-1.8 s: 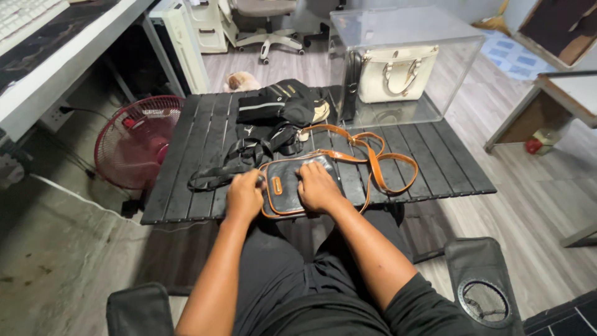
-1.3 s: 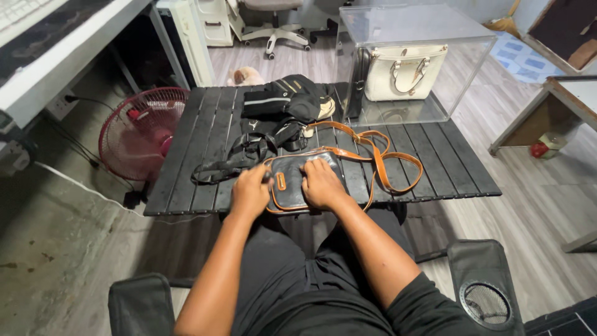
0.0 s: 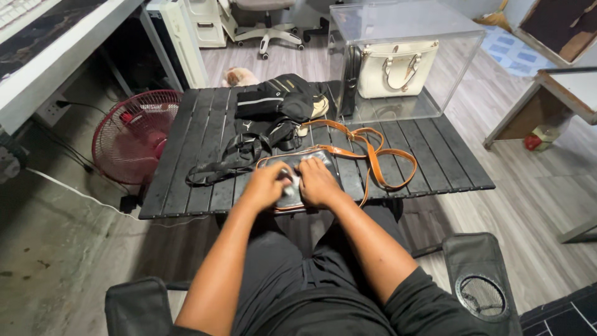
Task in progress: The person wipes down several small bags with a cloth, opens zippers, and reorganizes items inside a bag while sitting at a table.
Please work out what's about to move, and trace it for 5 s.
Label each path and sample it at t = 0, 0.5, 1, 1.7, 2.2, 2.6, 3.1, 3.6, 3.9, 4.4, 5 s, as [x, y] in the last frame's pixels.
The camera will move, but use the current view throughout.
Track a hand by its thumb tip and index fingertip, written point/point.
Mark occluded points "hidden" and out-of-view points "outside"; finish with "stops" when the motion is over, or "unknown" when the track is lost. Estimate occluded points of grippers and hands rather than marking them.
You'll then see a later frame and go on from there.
small brush with dark handle and white bristles: [286, 181] [288, 169] [273, 188] [294, 176] [305, 198] [287, 190] [302, 194] [287, 196] [286, 195] [283, 192] [281, 190]
left hand: [284, 183]/[287, 174] [282, 171]/[286, 162] [273, 192]/[273, 184] [284, 178]/[290, 168] [290, 202]/[304, 191] [291, 191]/[282, 173] [292, 193]/[291, 173] [282, 184]/[287, 175] [279, 186]/[285, 176] [269, 182]/[277, 170] [267, 185]/[276, 173]
right hand: [300, 179]/[300, 170] [301, 179]/[300, 167] [301, 177]/[300, 166] [301, 180]/[299, 166] [314, 180]/[299, 166] [295, 194]/[287, 183] [304, 198]/[301, 190] [289, 201]/[290, 196] [313, 190]/[313, 189] [290, 192]/[291, 192] [279, 192]/[281, 188]

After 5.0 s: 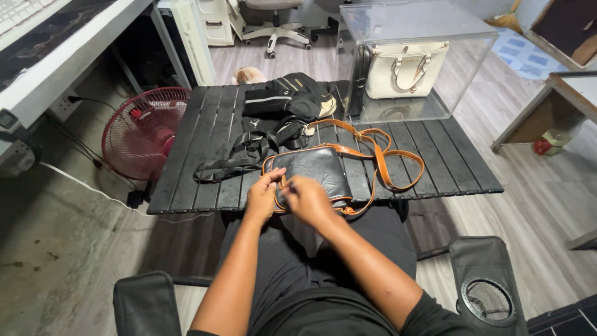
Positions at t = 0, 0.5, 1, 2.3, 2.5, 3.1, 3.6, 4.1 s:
small brush with dark handle and white bristles: [287, 189] [313, 182] [291, 192] [335, 174] [336, 174] [332, 163] [324, 156] [338, 170]
left hand: [273, 183]/[282, 172] [274, 184]/[283, 172] [274, 183]/[285, 175] [285, 185]/[295, 177] [302, 179]/[296, 167] [312, 177]/[306, 157] [310, 179]/[296, 154] [310, 179]/[307, 159]
right hand: [285, 191]/[288, 187] [313, 177]/[316, 177] [296, 197]/[294, 191] [338, 177]/[332, 171] [330, 175]/[332, 172] [332, 164]/[329, 157] [318, 157]/[322, 152] [329, 178]/[331, 175]

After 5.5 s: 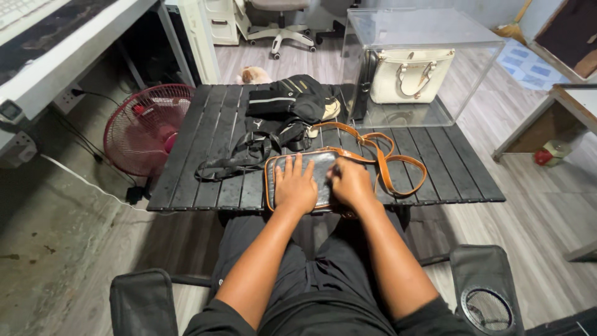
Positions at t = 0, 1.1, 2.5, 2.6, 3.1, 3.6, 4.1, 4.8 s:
small brush with dark handle and white bristles: [334, 172] [333, 191] [317, 146] [309, 150] [307, 145] [293, 166] [283, 157] [283, 178]
left hand: [313, 178]/[310, 158] [303, 173]/[302, 158] [287, 155]/[283, 149] [287, 154]/[283, 147] [285, 155]/[283, 146] [272, 141]/[280, 142] [250, 144]/[265, 142] [270, 169]/[281, 159]
right hand: [334, 175]/[332, 169] [336, 192]/[336, 189] [317, 149]/[311, 142] [303, 152]/[303, 147] [310, 151]/[303, 144] [297, 172]/[288, 166] [286, 162]/[281, 156] [280, 187]/[281, 176]

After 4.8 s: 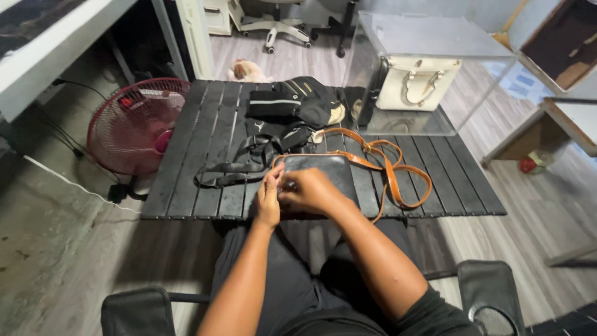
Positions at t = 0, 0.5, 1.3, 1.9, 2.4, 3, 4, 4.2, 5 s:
small brush with dark handle and white bristles: [287, 188] [313, 195] [324, 197] [332, 199] [294, 197] [290, 171] [292, 192] [290, 161] [314, 215]
left hand: [272, 178]/[283, 167] [297, 193]/[301, 178] [297, 194]/[299, 180] [317, 213]/[327, 190] [293, 195]/[295, 177] [286, 174]/[287, 167] [288, 198]/[284, 185] [288, 165]/[287, 156] [306, 216]/[307, 202]
right hand: [284, 197]/[284, 185] [310, 197]/[316, 191] [317, 208]/[318, 206] [323, 207]/[341, 164] [328, 189]/[328, 173] [327, 194]/[325, 185] [328, 196]/[324, 187] stops

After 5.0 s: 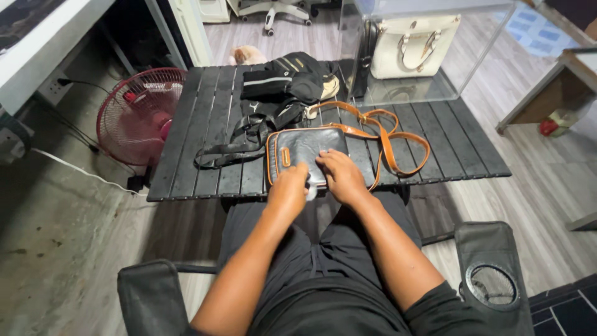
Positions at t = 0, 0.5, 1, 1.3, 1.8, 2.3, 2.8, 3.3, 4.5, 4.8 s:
black leather bag with orange trim and strap: [308, 158] [308, 157] [305, 158] [302, 157] [314, 156] [312, 155] [310, 161] [332, 161] [324, 156] [323, 158]
small brush with dark handle and white bristles: [310, 188] [325, 159] [338, 151] [317, 134] [281, 130] [294, 157] hidden hidden [284, 147] [281, 157]
left hand: [302, 189]/[302, 175] [316, 169]/[323, 154] [315, 164]/[311, 143] [311, 164]/[307, 142] [305, 166]/[268, 142] [278, 165]/[267, 136] [276, 165]/[276, 138] [280, 167]/[294, 157] [278, 148]/[284, 133] [275, 156]/[281, 143]
right hand: [327, 171]/[319, 160] [319, 165]/[322, 148] [334, 158]/[337, 148] [317, 132]/[327, 120] [279, 135]/[288, 126] [283, 176]/[297, 157] [285, 167]/[285, 156] [427, 125]/[442, 123] [329, 160]/[331, 148] [330, 161]/[332, 149]

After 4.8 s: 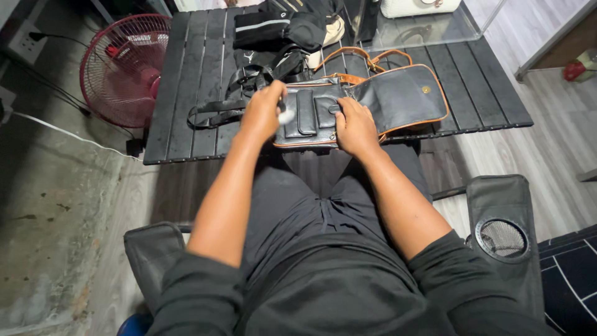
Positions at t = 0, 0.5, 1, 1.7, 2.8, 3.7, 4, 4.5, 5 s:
small brush with dark handle and white bristles: [284, 112] [282, 96] [292, 94] [310, 138] [323, 128] [344, 127] [326, 129] [337, 112] [332, 98]
left hand: [277, 112]/[283, 96] [278, 95]/[279, 81] [284, 97]/[290, 87] [300, 138]/[310, 121] [312, 152]/[299, 104] [319, 150]/[296, 107] [318, 149]/[296, 107] [320, 150]/[297, 108] [317, 139]/[313, 116]
right hand: [338, 116]/[340, 101] [338, 117]/[341, 102] [339, 117]/[342, 102] [338, 117]/[340, 103] [317, 134]/[326, 125] [332, 136]/[346, 121] [317, 137]/[327, 130] [336, 115]/[337, 111] [322, 103]/[333, 95]

